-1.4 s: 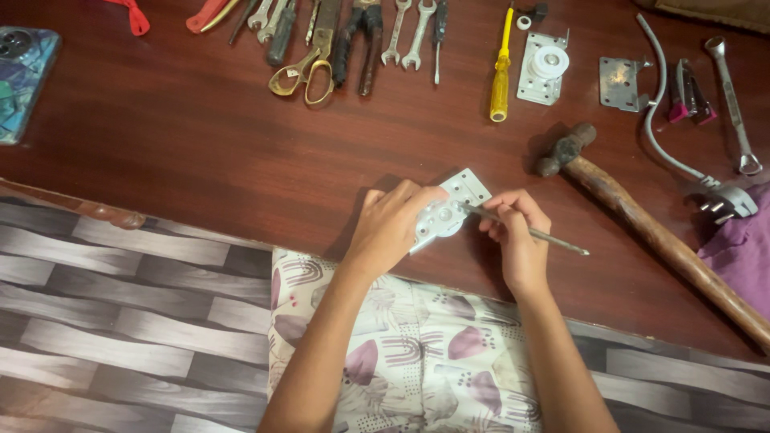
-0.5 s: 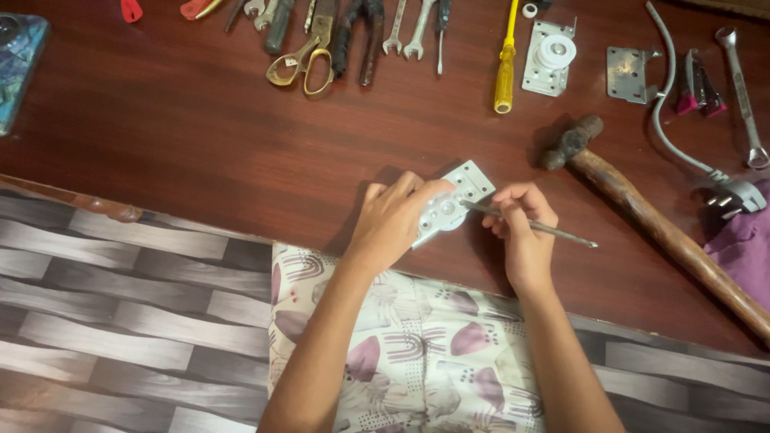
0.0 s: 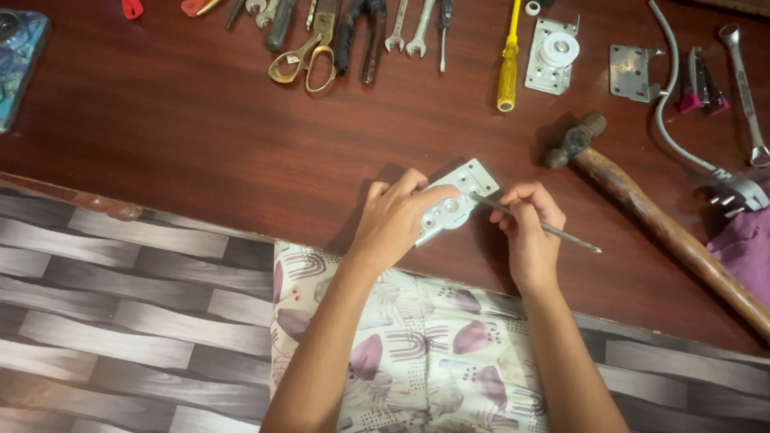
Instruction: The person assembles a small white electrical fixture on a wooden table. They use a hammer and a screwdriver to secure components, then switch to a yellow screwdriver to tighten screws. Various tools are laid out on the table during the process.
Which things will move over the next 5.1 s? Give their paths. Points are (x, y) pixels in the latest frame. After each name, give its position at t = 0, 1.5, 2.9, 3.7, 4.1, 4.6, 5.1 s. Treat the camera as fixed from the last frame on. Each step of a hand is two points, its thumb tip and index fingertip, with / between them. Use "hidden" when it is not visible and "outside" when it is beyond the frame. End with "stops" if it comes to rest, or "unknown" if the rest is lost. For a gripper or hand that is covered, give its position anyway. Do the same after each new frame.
metal bracket plate with white roller: (451, 204) (445, 194) (414, 173) (414, 171) (416, 170) stops
thin metal rod bit: (537, 223) (508, 219) (515, 206) (506, 209) (517, 215) (503, 175) (500, 189)
left hand: (420, 208)/(453, 193) (413, 195)/(429, 162) (397, 184)/(389, 157) (399, 184)/(395, 159) (397, 181)/(391, 160) (420, 181)/(394, 156) (427, 184)/(404, 158)
right hand: (516, 201)/(507, 202) (487, 196)/(475, 186) (485, 204)/(496, 187) (480, 204)/(482, 191) (495, 196)/(487, 180) (484, 177)/(489, 161) (513, 190)/(477, 154)

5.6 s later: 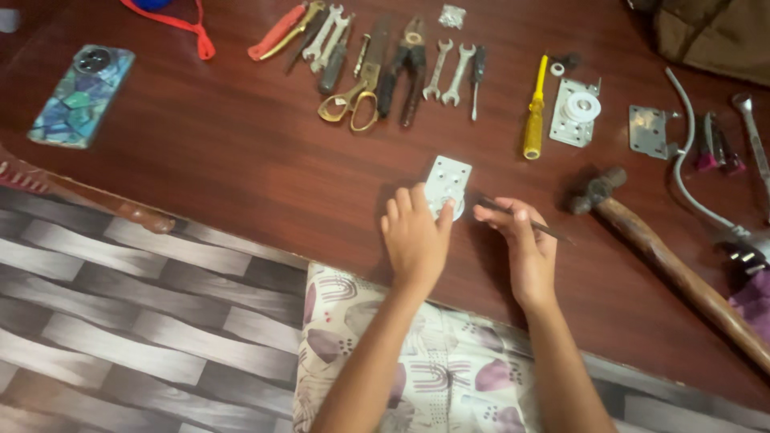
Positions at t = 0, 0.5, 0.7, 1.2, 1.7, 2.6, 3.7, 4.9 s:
metal bracket plate with white roller: (445, 196) (466, 172) (480, 154) (494, 125) (494, 94) stops
thin metal rod bit: (525, 221) (535, 219) (536, 217) (538, 218) (529, 218) (516, 201) hidden hidden
yellow-handled screwdriver: (537, 108) (537, 108) (537, 108) (537, 108) (537, 108) (537, 108) (537, 98) (514, 104)
yellow plastic screwdriver sleeve: (541, 76) (541, 76) (541, 76) (541, 76) (541, 76) (541, 76) (533, 68) (519, 66)
left hand: (452, 204)/(424, 187) (497, 189)/(494, 181) (497, 197)/(502, 167) (504, 173)/(511, 141) (504, 139)/(512, 109) (374, 162)/(360, 119) (293, 162)/(253, 147) (280, 150)/(237, 136)
right hand: (519, 211)/(501, 202) (523, 208)/(526, 192) (523, 207)/(525, 192) (526, 209)/(530, 192) (517, 215)/(516, 197) (517, 204)/(523, 204) (519, 119)/(525, 113) (509, 89)/(510, 83)

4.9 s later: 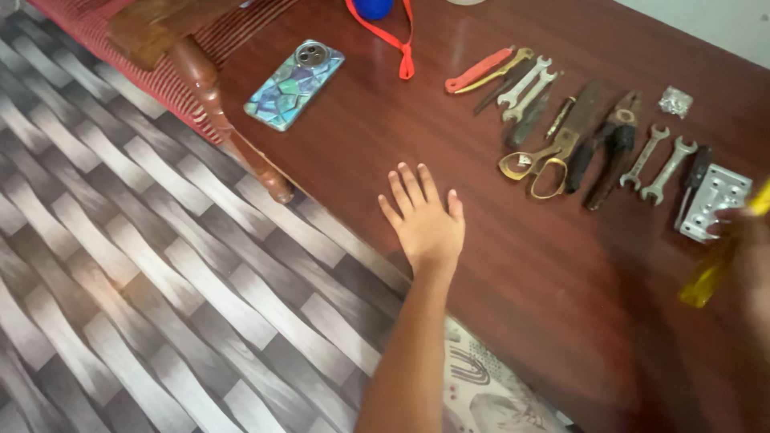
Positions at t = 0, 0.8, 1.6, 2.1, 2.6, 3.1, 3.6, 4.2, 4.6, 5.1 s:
metal bracket plate with white roller: (713, 204) (713, 204) (713, 204) (713, 204) (713, 204) (713, 204) (676, 292) (625, 348) (625, 348) (629, 341)
yellow-handled screwdriver: (736, 238) (498, 225) (495, 259) (500, 294) (678, 319) (714, 246) (673, 346) outside outside outside
yellow plastic screwdriver sleeve: (762, 198) (479, 185) (452, 209) (459, 220) (445, 215) (456, 215) (454, 218) (443, 218) (465, 201) (465, 201)
left hand: (451, 193)/(418, 166) (468, 212)/(453, 158) (457, 205)/(460, 180) (456, 206)/(461, 189) (446, 206)/(449, 188) (446, 213)/(448, 195) (443, 208)/(450, 195) (445, 220)/(445, 197) (499, 249)/(496, 233) (596, 353)/(581, 308)
right hand: (735, 219)/(736, 211) (487, 223)/(494, 208) (486, 263)/(487, 238) (494, 303)/(499, 272) (665, 327)/(664, 308) (689, 249)/(703, 241) (643, 345)/(659, 333) outside outside (755, 339)/outside

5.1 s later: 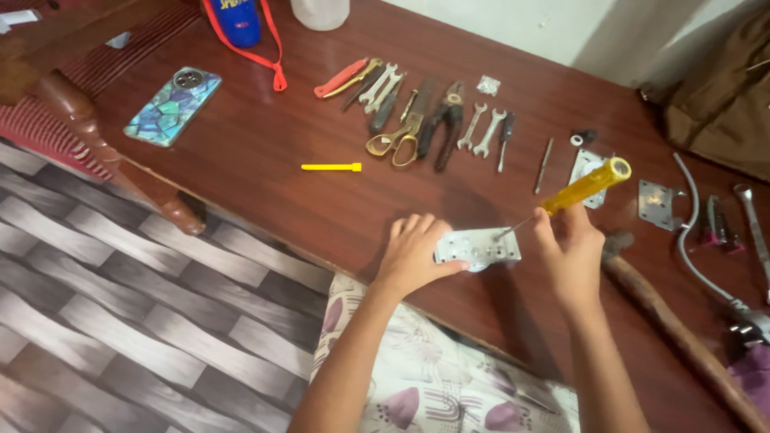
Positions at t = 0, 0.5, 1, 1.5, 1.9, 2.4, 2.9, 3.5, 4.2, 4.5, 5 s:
metal bracket plate with white roller: (478, 247) (452, 224) (376, 199) (381, 201) (383, 210) (389, 210) (394, 210) (451, 229) (517, 242) (545, 232) (537, 236)
yellow-handled screwdriver: (552, 206) (482, 243) (405, 211) (407, 224) (411, 229) (411, 232) (416, 232) (474, 252) (534, 264) (549, 274) (537, 331)
left hand: (463, 266)/(447, 236) (435, 223)/(430, 213) (356, 186)/(347, 193) (357, 180)/(345, 193) (363, 183)/(348, 200) (369, 184)/(352, 199) (374, 185)/(358, 198) (435, 202)/(416, 213) (499, 213)/(484, 219) (541, 254)/(538, 221) (533, 237)/(522, 226)
right hand: (540, 214)/(549, 206) (469, 242)/(477, 233) (417, 234)/(407, 204) (409, 252)/(405, 220) (414, 261)/(415, 235) (405, 271)/(414, 243) (418, 271)/(424, 247) (466, 293)/(483, 273) (496, 307)/(530, 294) (534, 299)/(540, 307) (531, 352)/(520, 344)

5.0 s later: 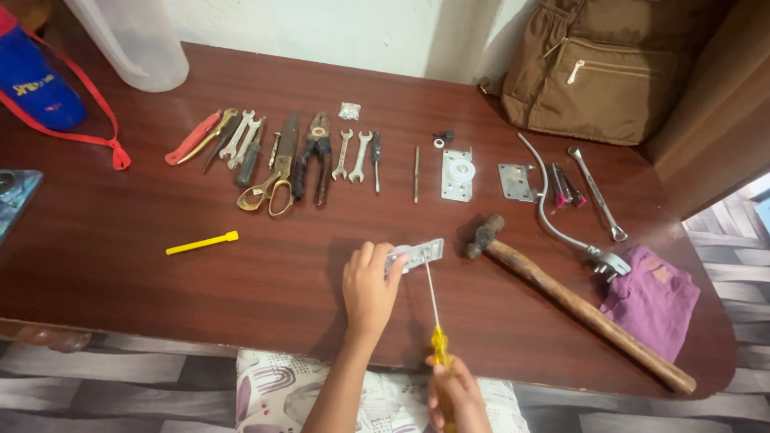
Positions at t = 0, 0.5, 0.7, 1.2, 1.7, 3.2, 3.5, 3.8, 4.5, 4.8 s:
metal bracket plate with white roller: (405, 259) (412, 274) (416, 274) (417, 268) (390, 273) (396, 261) (400, 269) (406, 272) (407, 270) (417, 275)
yellow-handled screwdriver: (439, 340) (464, 345) (464, 341) (485, 302) (450, 327) (436, 303) (447, 285) (438, 317) (437, 345) (456, 309)
left hand: (404, 258)/(393, 251) (401, 255)/(385, 273) (405, 256)/(389, 276) (405, 254)/(389, 277) (426, 229)/(412, 239) (405, 217)/(385, 244) (403, 224)/(387, 254) (408, 225)/(393, 256) (415, 228)/(394, 258) (421, 238)/(402, 264)
right hand: (438, 364)/(429, 358) (479, 373)/(451, 358) (472, 361)/(452, 350) (496, 332)/(487, 288) (452, 359)/(460, 327) (428, 353)/(443, 304) (437, 329)/(453, 278) (409, 364)/(443, 311) (421, 372)/(436, 322) (460, 319)/(440, 306)

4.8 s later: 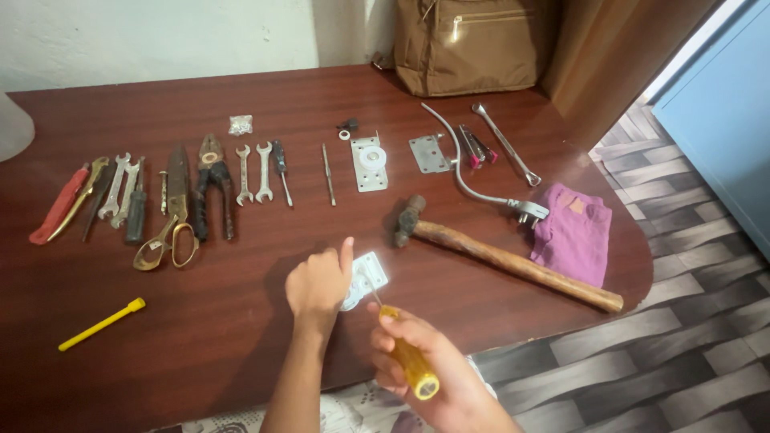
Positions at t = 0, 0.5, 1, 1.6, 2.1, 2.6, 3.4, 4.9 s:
metal bracket plate with white roller: (354, 281) (358, 287) (360, 286) (356, 297) (359, 293) (357, 284) (356, 285) (354, 307)
yellow-handled screwdriver: (390, 316) (320, 232) (353, 222) (355, 207) (415, 268) (396, 316) (415, 264) (422, 236)
left hand: (348, 243)/(337, 272) (353, 259)/(348, 266) (348, 254)/(344, 273) (347, 260)/(343, 275) (346, 248)/(340, 273) (343, 241)/(341, 265) (344, 244)/(339, 267) (356, 249)/(346, 266)
right hand: (393, 329)/(375, 316) (335, 288)/(370, 201) (304, 140)/(308, 120) (336, 113)/(342, 142) (475, 234)/(466, 266) (429, 325)/(433, 364) (477, 209)/(471, 253) (458, 156)/(467, 189)

